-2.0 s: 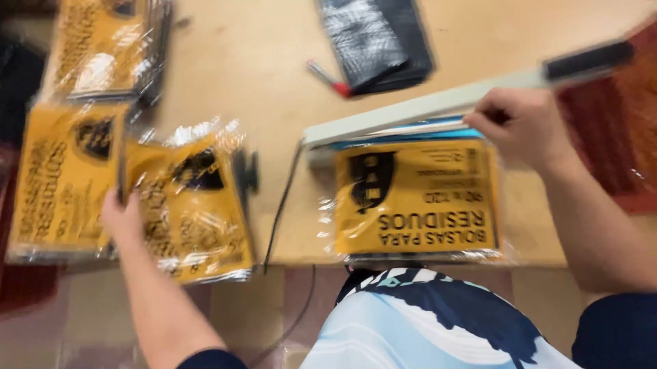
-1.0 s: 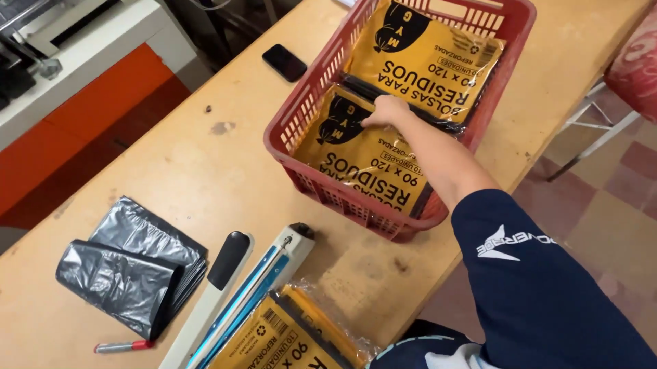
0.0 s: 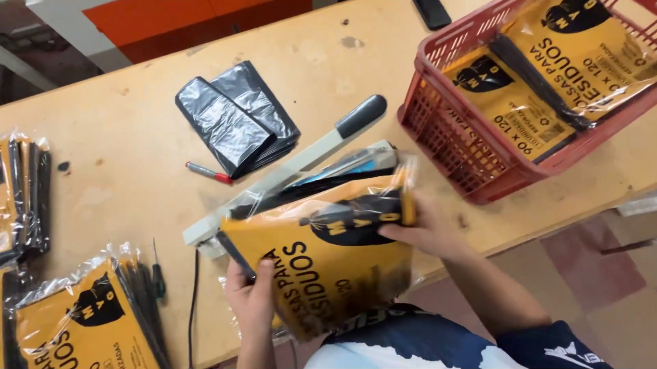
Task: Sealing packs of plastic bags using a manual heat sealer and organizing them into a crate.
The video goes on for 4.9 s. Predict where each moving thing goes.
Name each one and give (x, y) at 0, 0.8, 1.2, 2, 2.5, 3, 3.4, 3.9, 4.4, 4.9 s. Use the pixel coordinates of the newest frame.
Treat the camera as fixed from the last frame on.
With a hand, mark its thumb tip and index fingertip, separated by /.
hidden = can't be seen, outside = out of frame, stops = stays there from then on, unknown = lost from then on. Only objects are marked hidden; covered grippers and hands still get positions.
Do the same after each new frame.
white heat sealer with black handle: (298, 182) (298, 182) (298, 182) (298, 182) (292, 175) (292, 191) (290, 190) (289, 190) (284, 182) (292, 177)
yellow pack of trash bags: (323, 251) (312, 269) (314, 268) (319, 256) (320, 257) (308, 256) (299, 245) (292, 246) (296, 267) outside
left hand: (270, 256)/(258, 239) (245, 224)/(247, 223) (241, 225)/(243, 223) (241, 229)/(237, 228) (241, 226)/(235, 232) (252, 234)/(239, 239) (273, 255)/(265, 259) (273, 259)/(265, 261) (273, 273)/(268, 267) outside
right hand: (382, 227)/(380, 199) (333, 177)/(332, 176) (335, 177)/(336, 180) (327, 166)/(329, 166) (276, 155)/(288, 146) (284, 168)/(304, 168) (282, 166)/(305, 168) (284, 166)/(305, 168) (271, 156)/(283, 152) (217, 298)/(234, 277)

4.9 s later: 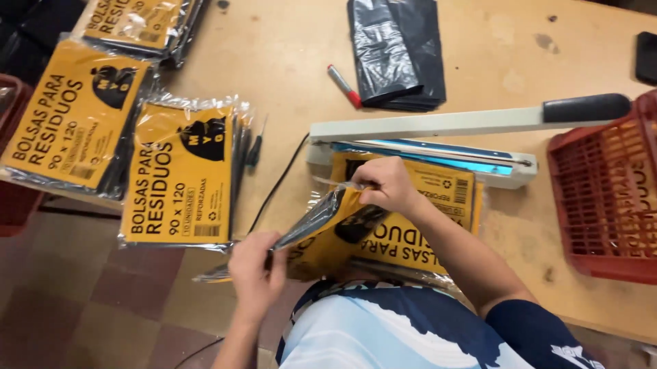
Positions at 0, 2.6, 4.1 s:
yellow pack of trash bags: (313, 234) (181, 174) (181, 174)
left hand: (279, 243)/(283, 240) (513, 236)/(486, 177) (352, 151)/(345, 150)

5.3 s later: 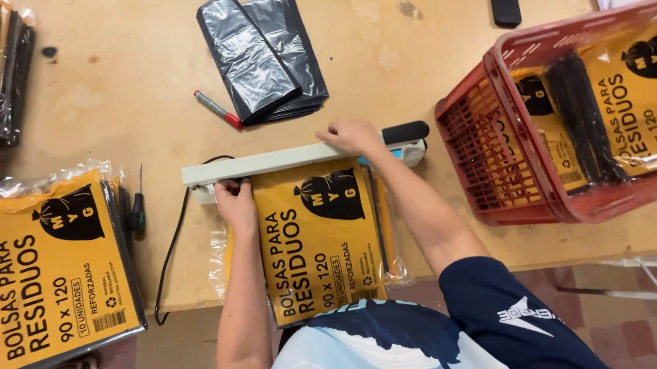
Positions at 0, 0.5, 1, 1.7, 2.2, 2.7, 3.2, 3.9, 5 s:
white heat sealer with black handle: (306, 156) (301, 154) (299, 153) (300, 168) outside stops
yellow pack of trash bags: (318, 241) (315, 238) (313, 238) (318, 243) (321, 270) (194, 330) outside (51, 268) (32, 273)
stack of yellow trash bag packs: (72, 271) (72, 271) (72, 271) (72, 271) (72, 271) (72, 271) (72, 271) (67, 269) (48, 272)
left hand: (247, 182)/(237, 187) (276, 217)/(262, 215) (274, 219)/(260, 218) (272, 222)/(257, 219) (283, 276)/(276, 271) outside/(139, 368) outside (55, 353)/(67, 354) (31, 358)/(18, 366)
right hand: (315, 135)/(331, 141) (310, 141)/(331, 143) (311, 144)/(331, 143) (316, 129)/(329, 133) (308, 213)/(295, 186) (218, 249)/(238, 219) (61, 230)/(79, 215) (66, 222)/(94, 195) (83, 220)/(100, 198)

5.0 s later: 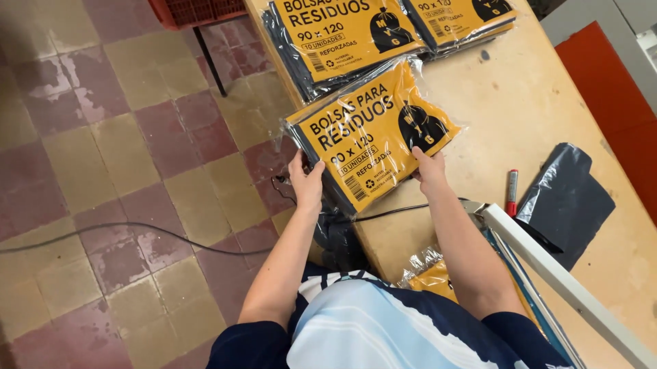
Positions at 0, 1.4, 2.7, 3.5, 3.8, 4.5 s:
yellow pack of trash bags: (372, 131) (369, 127) (364, 133) (458, 120) (445, 129) (605, 41)
stack of yellow trash bag packs: (368, 137) (367, 137) (368, 140) (392, 143) (386, 148) (516, 74)
left hand: (323, 162)/(301, 150) (325, 163)/(318, 163) (324, 163)/(307, 155) (397, 125)/(346, 120) (364, 138)/(351, 131) (483, 61)/(477, 53)
right hand: (413, 145)/(425, 146) (415, 144)/(426, 147) (412, 146)/(426, 149) (412, 147)/(401, 164) (410, 154)/(401, 157) (535, 77)/(518, 97)

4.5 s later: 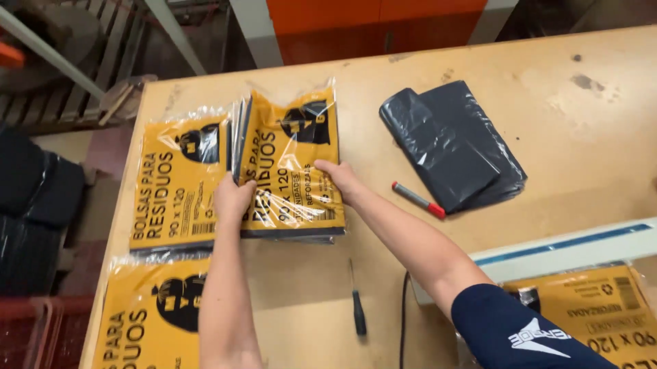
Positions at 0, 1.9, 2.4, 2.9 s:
yellow pack of trash bags: (293, 164) hidden hidden outside
stack of yellow trash bag packs: (287, 169) hidden (329, 189) (329, 189)
right hand: (299, 165)/(314, 170) outside outside outside

